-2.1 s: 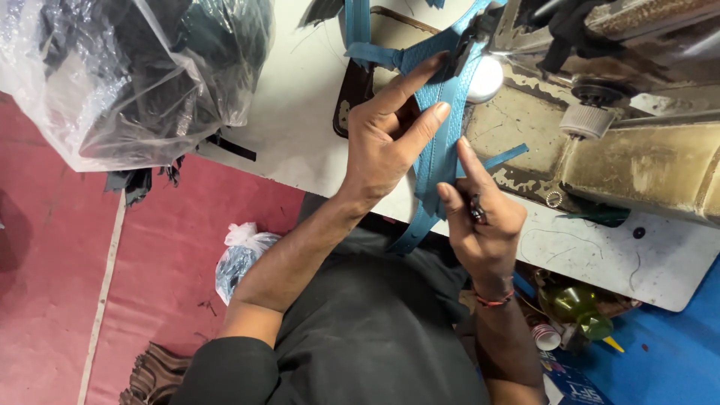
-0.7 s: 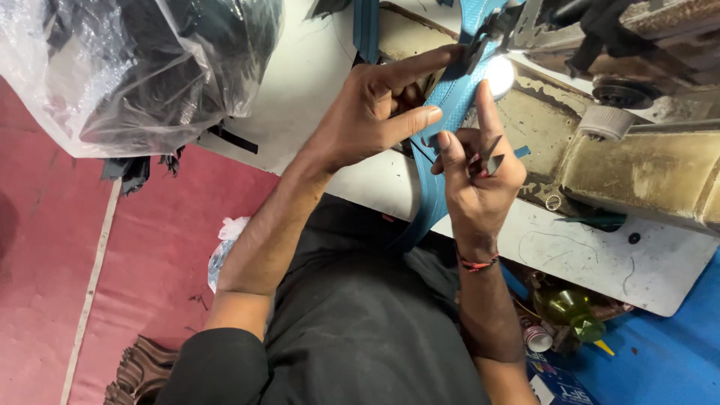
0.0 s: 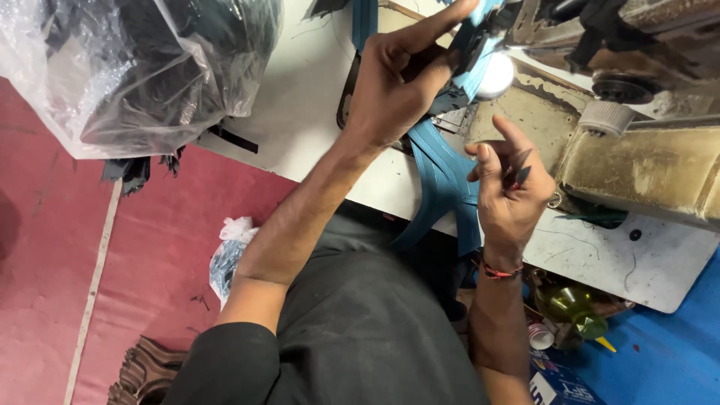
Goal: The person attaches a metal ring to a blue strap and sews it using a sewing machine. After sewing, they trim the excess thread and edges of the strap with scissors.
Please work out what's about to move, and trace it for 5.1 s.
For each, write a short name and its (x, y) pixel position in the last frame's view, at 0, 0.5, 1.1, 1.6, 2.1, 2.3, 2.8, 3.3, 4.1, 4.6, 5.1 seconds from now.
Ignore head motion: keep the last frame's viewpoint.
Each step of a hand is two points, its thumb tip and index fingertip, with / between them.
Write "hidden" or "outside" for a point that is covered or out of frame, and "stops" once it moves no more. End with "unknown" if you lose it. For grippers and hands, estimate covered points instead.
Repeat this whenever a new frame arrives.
blue T-shaped strap piece: (481, 28) (486, 23) (490, 9) (490, 9) (490, 9) (490, 9) (490, 9) outside (532, 47) (542, 70) (506, 119)
blue T-shaped strap piece: (443, 180) (444, 183) (460, 190) (441, 182) (437, 181) (436, 173) (461, 162) (454, 165) stops
red-handled thread snips: (518, 172) (450, 168) (492, 220) (486, 174) (483, 171) (484, 180) (539, 63) (521, 60) (567, 75) (590, 82) (558, 200)
left hand: (451, 64)/(468, 8) (459, 46)/(458, 0) (467, 160)/(455, 111) (457, 99)/(457, 62) (462, 91)/(459, 53) (465, 81)/(463, 43) (464, 57)/(469, 15) (480, 11)/outside (503, 8)/(490, 42) outside/(503, 14) (421, 12)/(443, 20)
right hand: (483, 145)/(500, 115) (454, 178)/(458, 141) (459, 188)/(479, 175) (452, 149)/(464, 129) (450, 149)/(465, 122) (454, 159)/(472, 121) (541, 79)/(566, 55) (561, 87)/(545, 68) (566, 75)/(579, 91) (575, 76)/(599, 71) (543, 173)/(536, 167)

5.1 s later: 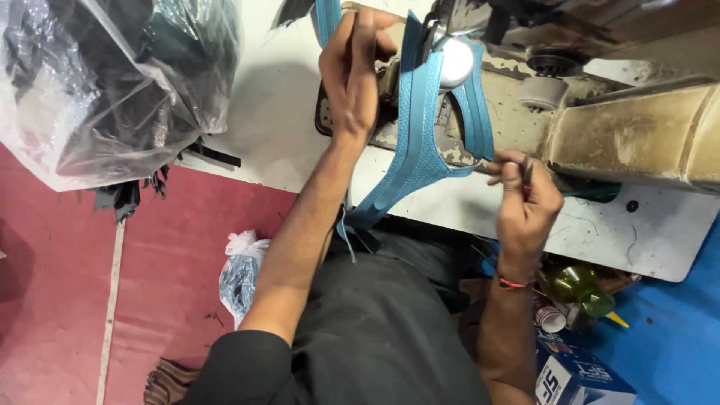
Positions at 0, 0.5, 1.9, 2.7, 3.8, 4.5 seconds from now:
blue T-shaped strap piece: (419, 163) (434, 180) (400, 165) (396, 137) (413, 97) (433, 76)
blue T-shaped strap piece: (343, 225) (355, 190) (309, 214) stops
red-handled thread snips: (525, 186) (508, 179) (448, 195) (443, 168) (467, 108) (509, 87)
left hand: (361, 22)/(387, 25) (375, 153)/(364, 133) (407, 106)/(402, 61) (385, 114)/(389, 60) (379, 100)/(387, 62) (394, 93)/(393, 50)
right hand: (507, 161)/(501, 156) (451, 176)/(456, 153) (416, 179)/(422, 143) (411, 149)/(422, 112) (432, 92)/(442, 56) (481, 72)/(481, 78)

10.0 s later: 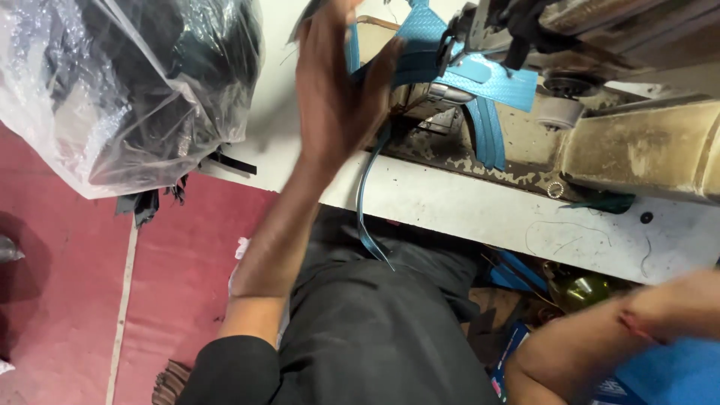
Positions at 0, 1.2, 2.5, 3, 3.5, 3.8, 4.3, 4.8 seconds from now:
blue T-shaped strap piece: (422, 45) (418, 72) (421, 75) (430, 43) (427, 23) stops
blue T-shaped strap piece: (361, 194) (361, 194) (361, 194) (361, 194) (361, 194) (356, 184) (414, 180) (415, 214)
red-handled thread snips: hidden (451, 225) (442, 168) (463, 159) (369, 224) (373, 221) (442, 215) (469, 181)
left hand: (395, 48)/(374, 6) (426, 112)/(414, 61) (395, 112)/(408, 43) (417, 70)/(422, 36) (378, 63)/(379, 40) (373, 155)/(345, 126) (403, 184)/(395, 129) (419, 168)/(389, 120)

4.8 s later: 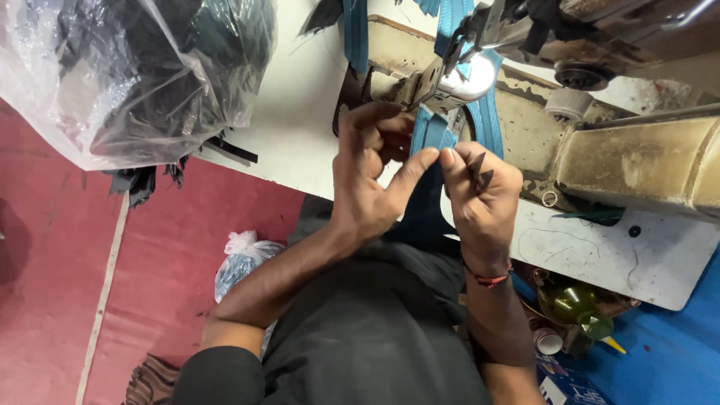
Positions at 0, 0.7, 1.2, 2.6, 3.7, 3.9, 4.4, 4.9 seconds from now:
blue T-shaped strap piece: (425, 202) (419, 177) (417, 162) (425, 151) (416, 162) (417, 152) (421, 125) (431, 104)
red-handled thread snips: (479, 174) (480, 137) (484, 126) (541, 104) (456, 196) (456, 190) (460, 166) (481, 136)
left hand: (433, 155)/(406, 106) (431, 98)/(429, 67) (431, 83)/(428, 51) unknown
right hand: (446, 152)/(446, 173) (445, 117)/(436, 115) (461, 135)/(476, 98) (501, 110)/(511, 97) (437, 186)/(443, 151) (434, 176)/(443, 142) (437, 151)/(452, 115) (453, 121)/(468, 85)

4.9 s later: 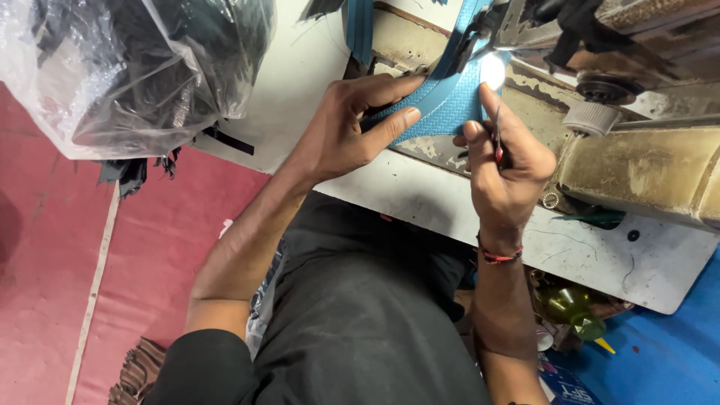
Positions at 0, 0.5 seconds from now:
blue T-shaped strap piece: (448, 106) (464, 85)
red-handled thread snips: (498, 141) (529, 99)
left hand: (413, 116)/(422, 78) (426, 101)/(435, 65)
right hand: (469, 124)/(488, 87) (496, 88)/(510, 56)

